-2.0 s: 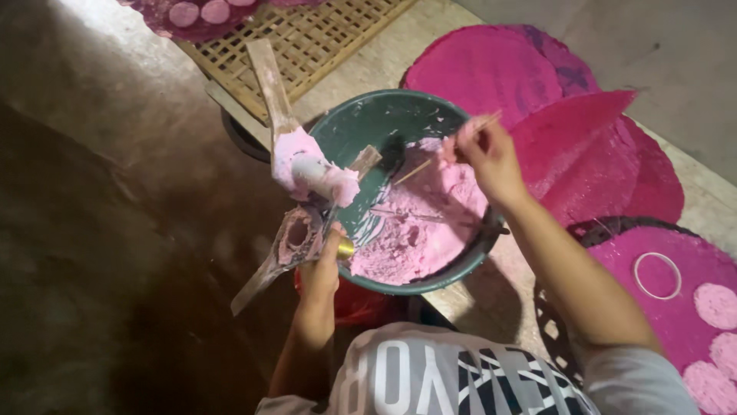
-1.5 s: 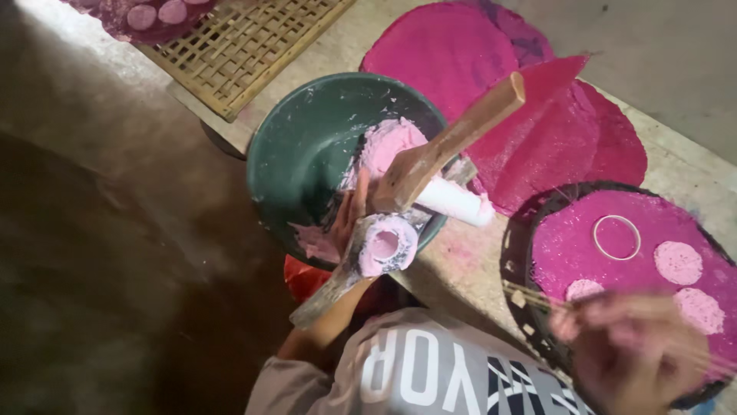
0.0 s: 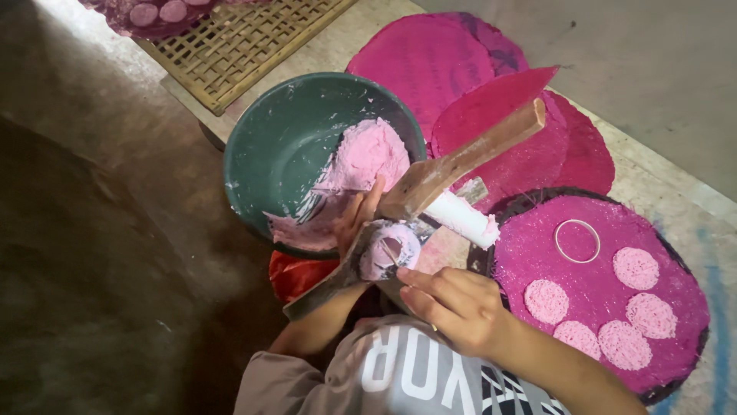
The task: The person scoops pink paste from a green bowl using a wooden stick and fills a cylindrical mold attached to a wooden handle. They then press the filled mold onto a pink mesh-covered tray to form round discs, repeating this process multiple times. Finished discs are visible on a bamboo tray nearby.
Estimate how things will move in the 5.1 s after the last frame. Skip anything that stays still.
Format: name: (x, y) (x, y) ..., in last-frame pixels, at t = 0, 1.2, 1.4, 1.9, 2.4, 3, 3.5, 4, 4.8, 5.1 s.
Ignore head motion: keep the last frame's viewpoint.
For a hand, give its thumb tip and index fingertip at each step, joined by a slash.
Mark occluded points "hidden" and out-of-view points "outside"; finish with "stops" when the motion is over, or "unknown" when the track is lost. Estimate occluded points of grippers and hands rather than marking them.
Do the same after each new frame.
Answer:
wooden dough press with brass cylinder: (397, 225) (396, 230) (397, 230) (415, 203) (465, 138) (475, 138) (469, 138) (467, 138) (469, 136) (476, 176)
thin bamboo skewer: (405, 277) (400, 278) (401, 278) (485, 253) (548, 234) (570, 237) (561, 240) (576, 243) (581, 242) (611, 265)
left hand: (394, 219)/(382, 213) (398, 219)/(384, 195) (400, 220)/(384, 194) (432, 213)/(418, 168) (463, 169)/(515, 139) (474, 172)/(524, 143) (470, 169)/(516, 140) (468, 173)/(512, 144) (471, 172)/(515, 147) (486, 177)/(471, 138)
right hand: (407, 293)/(415, 289) (402, 294)/(410, 292) (404, 293)/(413, 294) (518, 316)/(521, 303) (593, 244)/(594, 237) (613, 241)/(615, 237) (619, 241)/(618, 244) (634, 252)/(640, 246) (641, 255)/(644, 254) (665, 295)/(676, 292)

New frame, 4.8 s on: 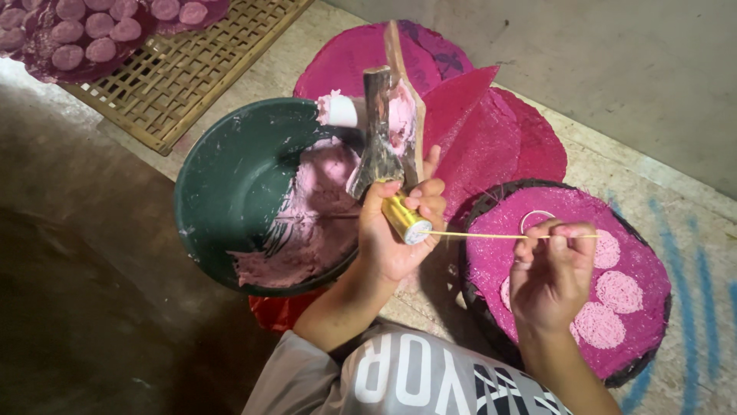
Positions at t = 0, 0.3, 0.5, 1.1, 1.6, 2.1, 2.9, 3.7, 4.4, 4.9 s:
wooden dough press with brass cylinder: (388, 150) (405, 187) (389, 209) (338, 214) (347, 216) (352, 210) (359, 214) (357, 222) (356, 224) (352, 225)
thin bamboo skewer: (512, 235) (533, 257) (508, 296) (337, 271) (341, 261) (355, 258) (358, 261) (351, 270) (345, 269) (343, 270)
left hand: (395, 185)/(434, 155) (414, 187)/(393, 151) (388, 194)/(367, 155) (333, 208)/(308, 167) (336, 212)/(324, 170) (340, 205)/(328, 165) (345, 206)/(335, 166) (346, 210)/(336, 173) stops
right hand: (565, 240)/(567, 239) (581, 279)/(590, 274) (535, 353)/(573, 353) (352, 301)/(352, 298) (351, 291)/(357, 287) (373, 292)/(377, 282) (362, 283)/(367, 283) (366, 306)/(363, 297) (355, 302)/(356, 297) (354, 298)/(352, 297)

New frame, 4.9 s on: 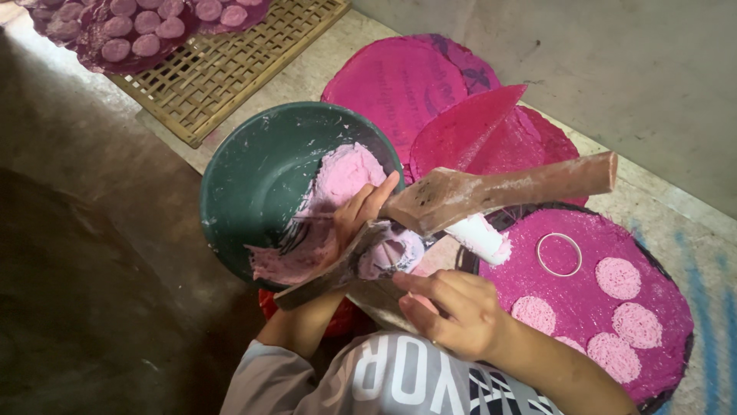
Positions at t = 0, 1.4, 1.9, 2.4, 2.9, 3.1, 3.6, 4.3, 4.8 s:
wooden dough press with brass cylinder: (401, 228) (231, 222) (208, 233) (243, 233) (258, 253) (268, 249) (249, 246) (271, 216) (286, 204)
flat wooden scooping stick: hidden (342, 215) (346, 212) (356, 215) (367, 223) (373, 240) (364, 286) (402, 216) (410, 232)
thin white ring mold: (560, 254) (532, 244) (521, 262) stops
left hand: (394, 216)/(390, 177) (267, 237)/(263, 232) (235, 241)/(228, 237) (265, 247)/(259, 239) (281, 255)/(275, 245) (284, 255)/(278, 244) (278, 255)/(269, 242) (288, 228)/(272, 186) (304, 222)/(297, 198)
right hand: (405, 302)/(408, 300) (536, 272)/(534, 261) (387, 230)/(375, 212) (378, 215)/(369, 196) (371, 222)/(353, 218) (388, 249)/(361, 230) (374, 292)/(353, 276) (411, 227)/(387, 212) (424, 265)/(393, 227)

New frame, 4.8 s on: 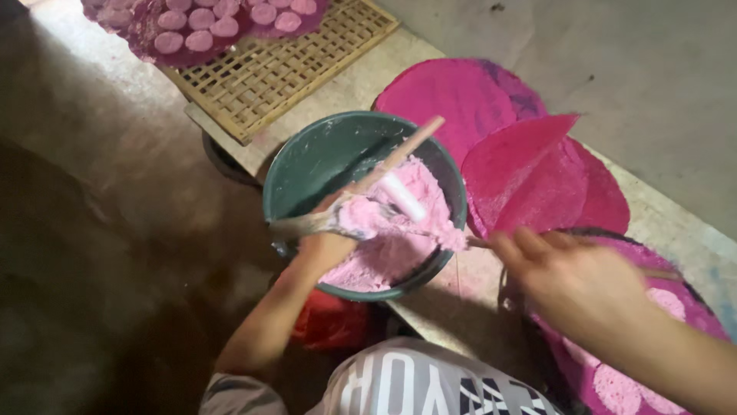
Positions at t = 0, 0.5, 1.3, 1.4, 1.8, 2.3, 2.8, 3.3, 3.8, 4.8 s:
wooden dough press with brass cylinder: (359, 202) (358, 208) (338, 161) (328, 157) (334, 151) (339, 164) (286, 148) (544, 300) (627, 352) (639, 338)
flat wooden scooping stick: (472, 241) (464, 241) (396, 232) (389, 239) (391, 221) (420, 205) (406, 218) (362, 223) stops
left hand: (376, 221)/(369, 197) (367, 219)/(359, 189) (344, 177)/(317, 150) (335, 166)/(306, 136) (345, 164)/(302, 134) (344, 174)/(329, 151) (316, 179)/(316, 176) (496, 303)/(505, 301) (610, 386)/(623, 374) (597, 219)/(666, 226)
right hand: (523, 278)/(491, 236) (503, 268)/(483, 232) (414, 250)/(402, 221) (415, 262)/(406, 235) (411, 250)/(405, 226) (440, 232)/(431, 208) (439, 249)/(425, 215) (681, 309)/(734, 229) (675, 390)/(712, 340) (705, 371)/(653, 391)

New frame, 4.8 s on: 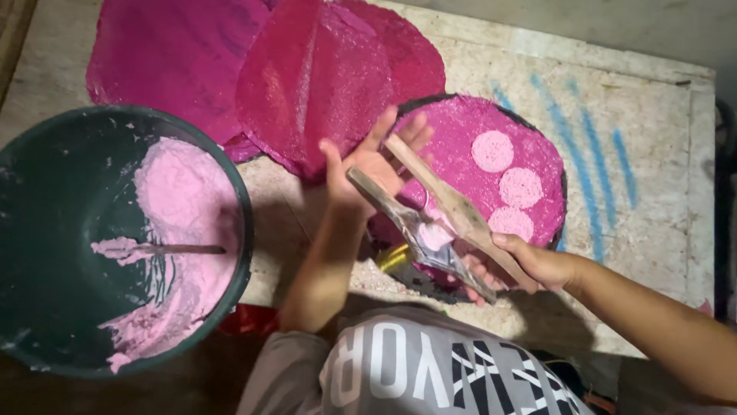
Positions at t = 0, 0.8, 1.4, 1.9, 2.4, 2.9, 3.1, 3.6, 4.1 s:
wooden dough press with brass cylinder: (443, 225) (418, 179) (413, 173) (420, 163) (428, 177) (590, 220) (612, 235) (653, 247) (599, 228)
thin white ring mold: (412, 198) (412, 198) (412, 198) (412, 198) (412, 198) (408, 198) (409, 199) (458, 178) (480, 195)
left hand: (324, 150)/(393, 121) (325, 132)/(340, 133) (327, 106)/(338, 115) (338, 97)/(351, 105) (356, 121)/(373, 113) (394, 216)/(408, 182) (409, 229)/(409, 165) (452, 207)/(461, 139) (504, 196)/(495, 143)
right hand: (494, 231)/(469, 266) (462, 184)/(474, 233) (448, 185)/(461, 217) (459, 173)/(473, 214) (478, 208)/(457, 215) (625, 278)/(554, 247) (645, 299)/(572, 261) (679, 312)/(592, 273) (644, 274)/(571, 268)

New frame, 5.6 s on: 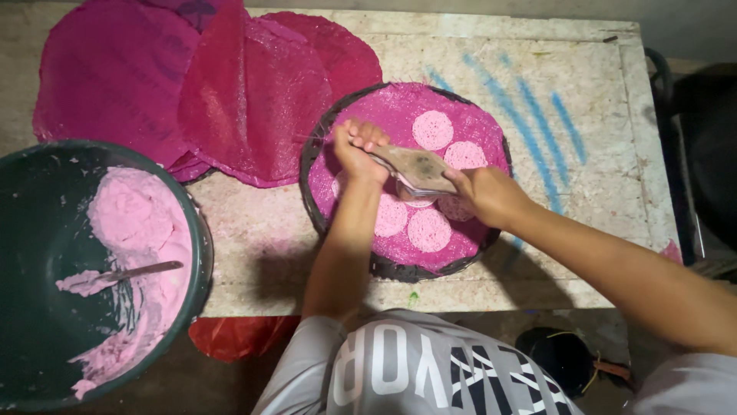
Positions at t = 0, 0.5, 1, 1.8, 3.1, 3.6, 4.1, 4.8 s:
wooden dough press with brass cylinder: (417, 171) (419, 138) outside (131, 335) (51, 380) outside (83, 375) (51, 363)
flat wooden scooping stick: (122, 274) (122, 274) (122, 274) (122, 274) (122, 274) (146, 285) (172, 254) (219, 306)
left hand: (348, 121)/(352, 137) (443, 178)/(442, 136) outside (184, 351)/(200, 334) (97, 398)/(89, 385) (80, 408)/(76, 403) (132, 356)/(120, 353) (116, 353)/(91, 349)
right hand: (449, 173)/(461, 198) (478, 183)/(494, 164) outside/(393, 363) (162, 295)/(98, 274) (247, 220)/(230, 217) (168, 279)/(154, 268) (181, 248)/(181, 242) (230, 312)/(198, 309)

